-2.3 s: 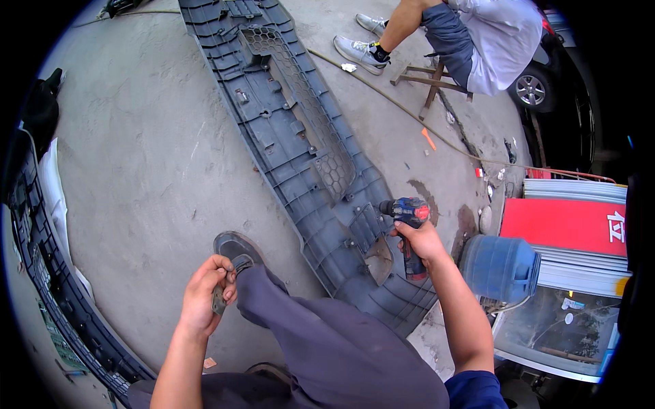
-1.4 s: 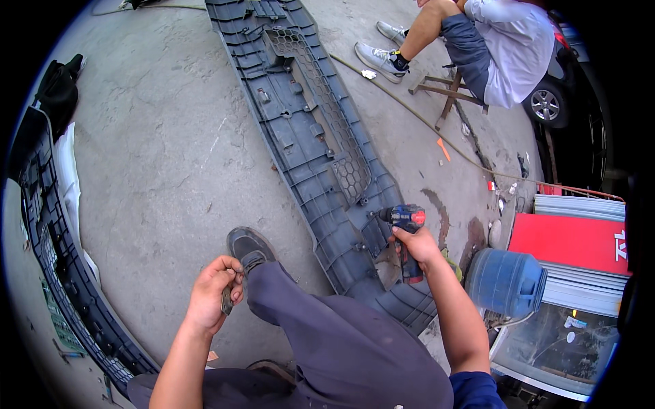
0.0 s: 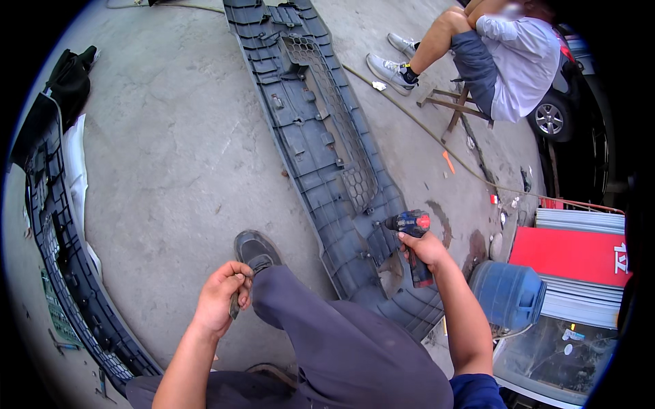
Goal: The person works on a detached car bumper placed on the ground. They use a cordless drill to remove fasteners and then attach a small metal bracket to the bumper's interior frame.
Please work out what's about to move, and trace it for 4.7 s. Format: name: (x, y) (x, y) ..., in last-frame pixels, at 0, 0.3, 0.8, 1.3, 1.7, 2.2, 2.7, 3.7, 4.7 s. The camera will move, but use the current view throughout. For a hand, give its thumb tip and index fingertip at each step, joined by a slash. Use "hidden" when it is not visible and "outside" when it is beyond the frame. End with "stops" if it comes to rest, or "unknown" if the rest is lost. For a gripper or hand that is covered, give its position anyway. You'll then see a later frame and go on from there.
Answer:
blue and red cordless drill: (413, 237) (414, 236) (414, 236) (386, 242) (339, 257) (339, 257) (339, 257) (335, 256) (399, 273)
small metal bracket: (234, 306) (234, 305) (233, 305) (234, 306) (231, 304) (237, 309) (251, 305) (246, 307) (245, 308)
left hand: (242, 275)/(249, 274) (241, 273)/(249, 273) (242, 273)/(250, 273) (243, 276)/(251, 275) (242, 273)/(249, 272) (247, 277)/(254, 276) (255, 285)/(263, 278) (252, 267)/(262, 270) (250, 279)/(266, 272)
right hand: (399, 235)/(403, 240) (399, 235)/(402, 240) (399, 235)/(402, 241) (381, 256)/(393, 230) (358, 251)/(361, 230) (361, 215)/(369, 210) (360, 219)/(364, 217) (345, 274)/(348, 241) (389, 281)/(394, 290)

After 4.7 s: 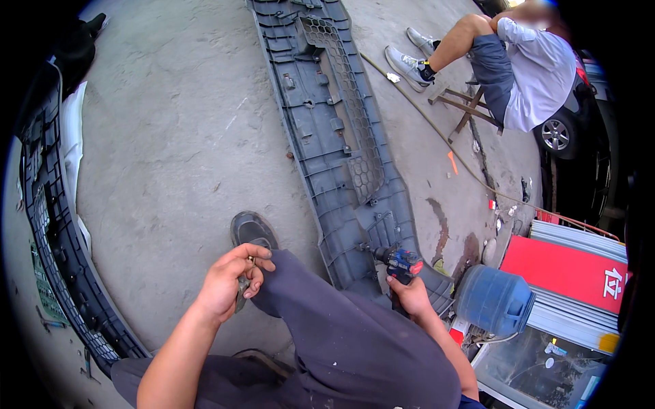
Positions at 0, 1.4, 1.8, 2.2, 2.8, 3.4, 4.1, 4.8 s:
blue and red cordless drill: (399, 270) (400, 267) (400, 267) (401, 271) (339, 258) (337, 258) (333, 256) (328, 254)
small metal bracket: (242, 293) (240, 293) (236, 293) (236, 296) (236, 299) (225, 300) (242, 297) (235, 295)
left hand: (250, 263)/(267, 257) (250, 265)/(265, 257) (244, 267)/(260, 258) (243, 270)/(260, 260) (244, 265)/(259, 260) (226, 259)/(259, 251) (243, 247)/(272, 252) (243, 249)/(257, 252)
right hand: (389, 278)/(392, 287) (387, 276)/(391, 282) (388, 278)/(392, 284) (388, 280)/(392, 283) (351, 274)/(358, 251) (365, 251)/(370, 248) (285, 260)/(280, 246) (337, 272)/(353, 240)

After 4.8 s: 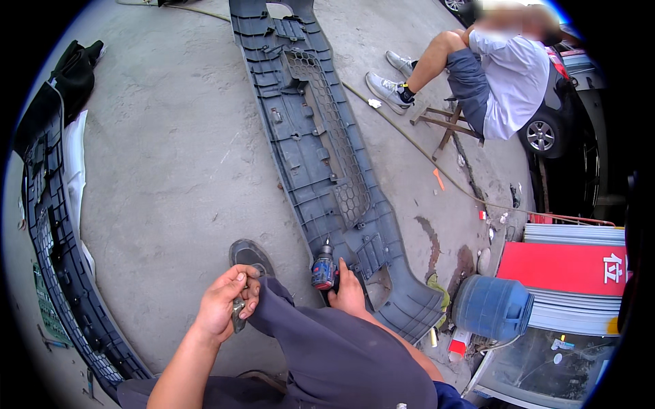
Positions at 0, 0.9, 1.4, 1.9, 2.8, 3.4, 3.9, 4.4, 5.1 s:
blue and red cordless drill: (324, 274) (420, 265) (418, 265) (417, 257) (419, 261) (336, 278) hidden hidden hidden
small metal bracket: (237, 314) (233, 311) (233, 310) (236, 311) (228, 313) (219, 323) (158, 386) outside hidden
left hand: (243, 272)/(255, 275) (238, 272)/(249, 274) (239, 271)/(250, 274) (241, 272)/(253, 275) (234, 275)/(245, 277) (221, 282)/(232, 283) (139, 348)/(150, 344) outside unknown
right hand: (334, 291)/(347, 259) (412, 263)/(410, 269) (407, 263)/(408, 269) (406, 257)/(408, 262) (409, 264)/(412, 270) (371, 274)/(371, 260) (385, 256)/(387, 252) (143, 227)/(155, 235) unknown

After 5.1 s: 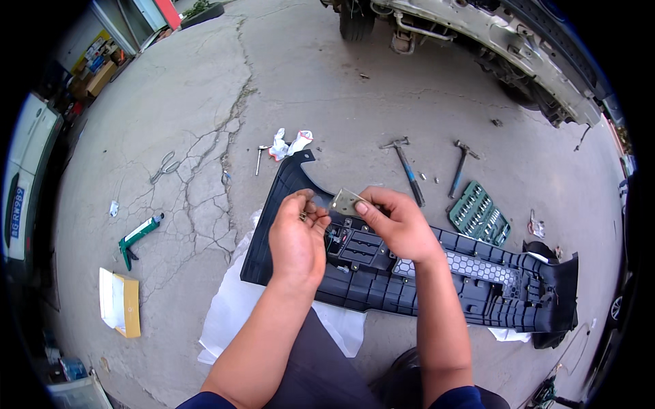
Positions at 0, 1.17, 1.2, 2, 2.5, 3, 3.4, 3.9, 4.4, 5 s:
small metal bracket: (349, 202) (260, 267) (260, 267) (259, 264) (261, 265) (260, 265) (258, 265) stops
black car bumper with fog lights: (450, 281) (429, 279) (429, 276) (407, 274) (407, 273) (406, 274) (405, 274) (404, 275) (404, 275) (408, 278)
left hand: (298, 197)/(308, 193) (263, 272)/(259, 269) (263, 272)/(260, 269) (257, 268)/(257, 268) stops
right hand: (357, 210)/(359, 217) (264, 269)/(266, 274) (264, 268)/(266, 273) (263, 267)/(266, 274) (280, 261)/(276, 264) (271, 266)/(268, 264) (267, 266)/(265, 262) (267, 266)/(269, 264) (262, 264)/(267, 265) (259, 266)/(265, 267)

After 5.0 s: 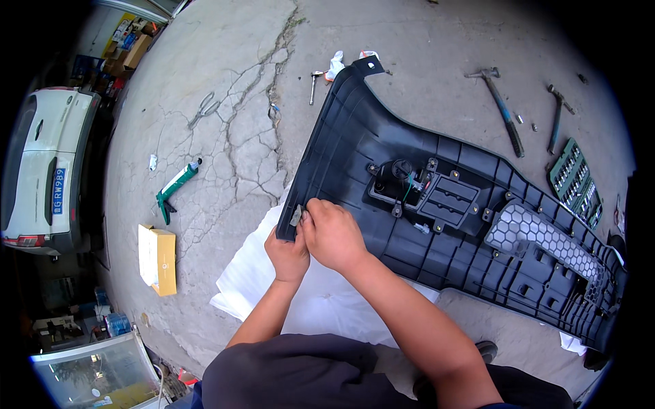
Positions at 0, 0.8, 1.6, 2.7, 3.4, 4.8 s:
small metal bracket: (297, 215) (313, 208) (313, 208) (311, 214) (309, 215) (304, 215)
left hand: (301, 218)/(302, 219) (322, 256)/(335, 266) (325, 253)/(336, 254) (297, 233)/(302, 206) (305, 227)/(311, 202) (300, 227)/(304, 204)
right hand: (305, 215)/(313, 217) (337, 280)/(332, 267) (341, 256)/(343, 247) (315, 245)/(308, 230) (321, 220)/(324, 216) (317, 216)/(322, 217)

